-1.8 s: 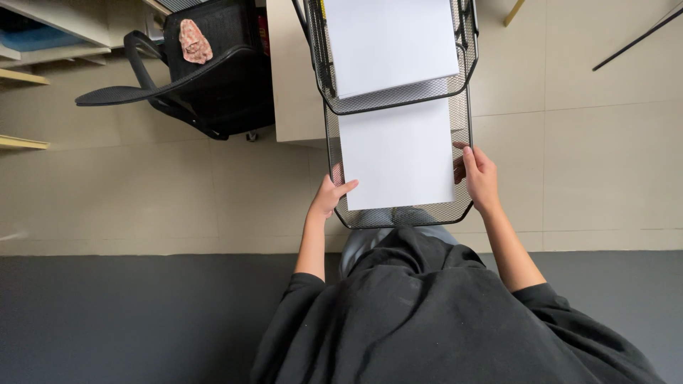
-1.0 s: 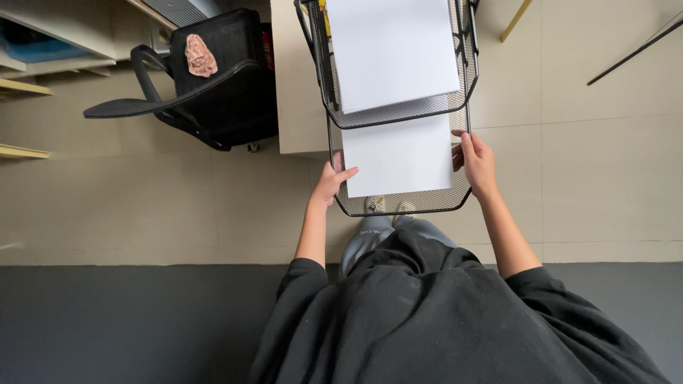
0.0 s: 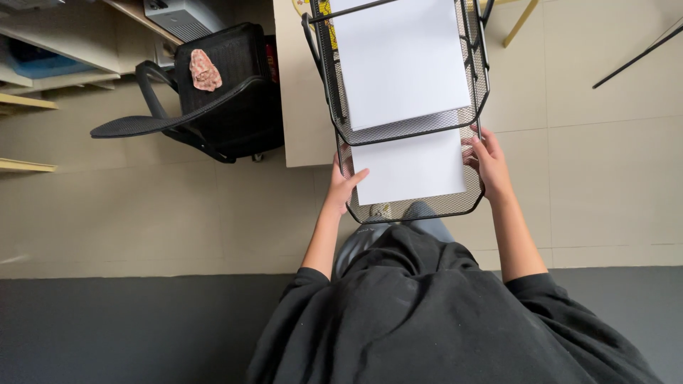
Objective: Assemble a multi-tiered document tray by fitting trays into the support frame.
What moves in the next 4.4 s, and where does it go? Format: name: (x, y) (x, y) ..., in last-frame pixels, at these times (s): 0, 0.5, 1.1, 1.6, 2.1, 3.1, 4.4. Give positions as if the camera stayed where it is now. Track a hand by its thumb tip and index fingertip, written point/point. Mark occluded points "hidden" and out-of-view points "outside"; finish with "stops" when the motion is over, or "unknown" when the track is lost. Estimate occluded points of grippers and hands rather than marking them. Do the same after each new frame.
black mesh tray with white paper: (408, 149) (385, 162) stops
thin black metal crossbar: (357, 9) (357, 9) (357, 9) (357, 9) (357, 9) (344, 23) (353, 31)
left hand: (366, 171)/(349, 147) (329, 153)/(310, 124) (329, 158)/(309, 120) (326, 150)/(316, 121) (299, 94)/(287, 71) (290, 46)/(297, 42) (294, 49)/(301, 52)
right hand: (475, 137)/(468, 129) (464, 128)/(476, 100) (455, 116)/(470, 84) (462, 114)/(471, 77) (490, 77)/(492, 52) (312, 42)/(314, 39) (319, 43)/(320, 51)

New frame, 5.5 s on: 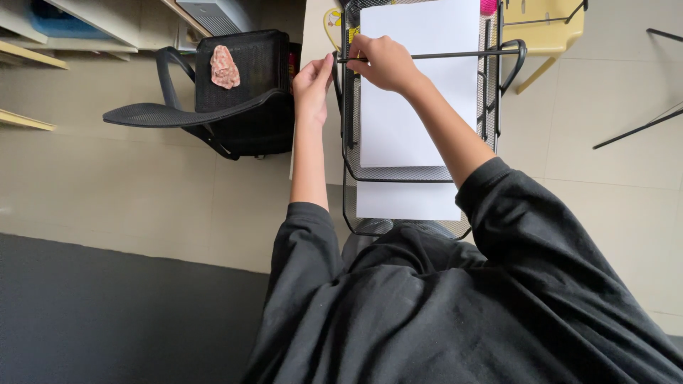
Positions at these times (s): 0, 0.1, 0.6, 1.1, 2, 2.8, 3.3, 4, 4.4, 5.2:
thin black metal crossbar: (428, 55) (428, 57) (433, 59) (426, 56) (417, 59) (415, 60) (418, 60) (415, 63) (416, 63) (420, 61)
right hand: (349, 65)/(356, 57) (350, 64)/(357, 58) (354, 62)/(358, 63) (464, 35)/(467, 8) (492, 47)/(488, 48) (479, 43)/(484, 56) (480, 45)/(488, 56) (478, 48)/(486, 60) (477, 51)/(486, 60) (481, 52)/(489, 55)

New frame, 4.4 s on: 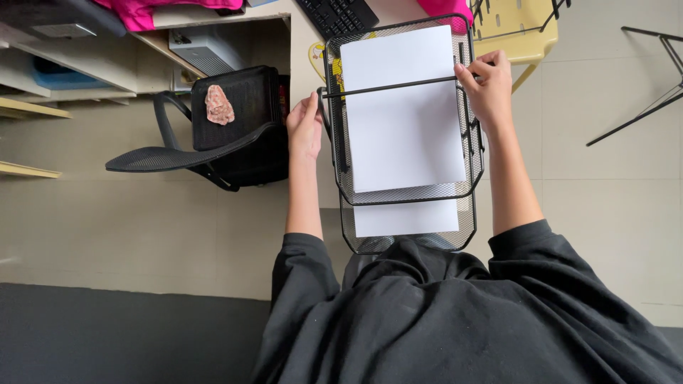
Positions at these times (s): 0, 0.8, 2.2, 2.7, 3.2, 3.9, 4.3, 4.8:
right hand: (456, 69)/(466, 76) (459, 69)/(467, 72) (458, 71)/(467, 68) (459, 71)/(468, 68) (459, 68)/(470, 68) (462, 64)/(471, 67) (500, 46)/(482, 50) (495, 43)/(479, 55)

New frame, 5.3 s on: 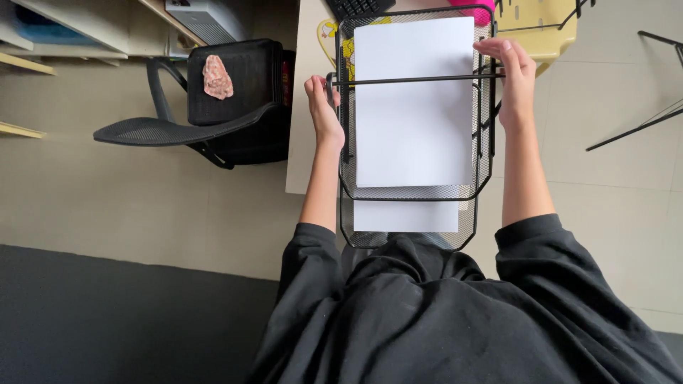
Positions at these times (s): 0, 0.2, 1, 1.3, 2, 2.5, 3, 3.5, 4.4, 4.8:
right hand: (505, 42)/(482, 45) (507, 41)/(482, 47) (512, 38)/(491, 67) (511, 40)/(492, 70) (514, 40)/(496, 72) (513, 41)/(496, 73) (514, 39)/(497, 74) (515, 39)/(498, 74) (514, 38)/(483, 59) (514, 37)/(482, 59)

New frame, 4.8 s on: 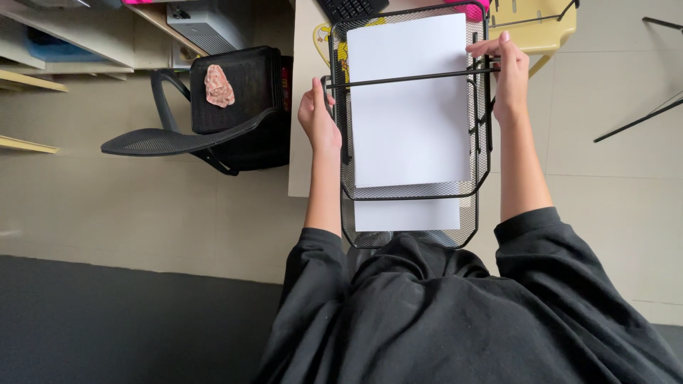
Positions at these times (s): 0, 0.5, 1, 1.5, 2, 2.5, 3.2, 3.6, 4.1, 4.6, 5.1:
left hand: (313, 80)/(322, 97) (317, 85)/(322, 89) (313, 82)/(322, 92) (307, 88)/(317, 81) (314, 86)/(320, 82) (316, 86)/(323, 92) (314, 87)/(323, 85) (314, 89)/(322, 90) (316, 90)/(323, 92) (312, 86)/(322, 88) (349, 85)/(327, 75)
right hand: (507, 33)/(476, 57) (507, 37)/(478, 64) (504, 33)/(474, 57) (501, 35)/(472, 53) (509, 34)/(479, 54) (508, 33)/(481, 54) (505, 34)/(478, 58) (505, 34)/(479, 59) (507, 35)/(481, 61) (510, 35)/(481, 61) (499, 41)/(488, 43)

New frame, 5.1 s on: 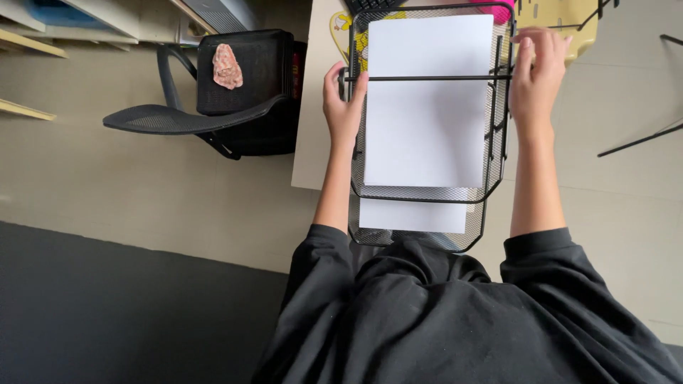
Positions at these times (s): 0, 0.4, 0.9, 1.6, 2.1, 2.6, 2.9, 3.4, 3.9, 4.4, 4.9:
thin black metal crossbar: (432, 78) (445, 82) (445, 86) stops
left hand: (365, 75)/(342, 63) (377, 74)/(349, 66) (378, 77)/(352, 64) (318, 63)/(347, 41) (328, 84)/(335, 84) (334, 82)/(340, 76) (334, 83)/(342, 75) (338, 82)/(343, 80) (334, 88)/(341, 74) (333, 86)/(340, 86) (338, 87)/(343, 88)
right hand: (525, 39)/(513, 41) (374, 62)/(373, 58) (368, 66)/(372, 61) (547, 39)/(509, 52) (544, 40)/(510, 50) (545, 37)/(510, 48) (548, 37)/(511, 48) (556, 40)/(516, 49) (557, 38)/(515, 49) (556, 42)/(517, 54) (556, 40)/(514, 58)

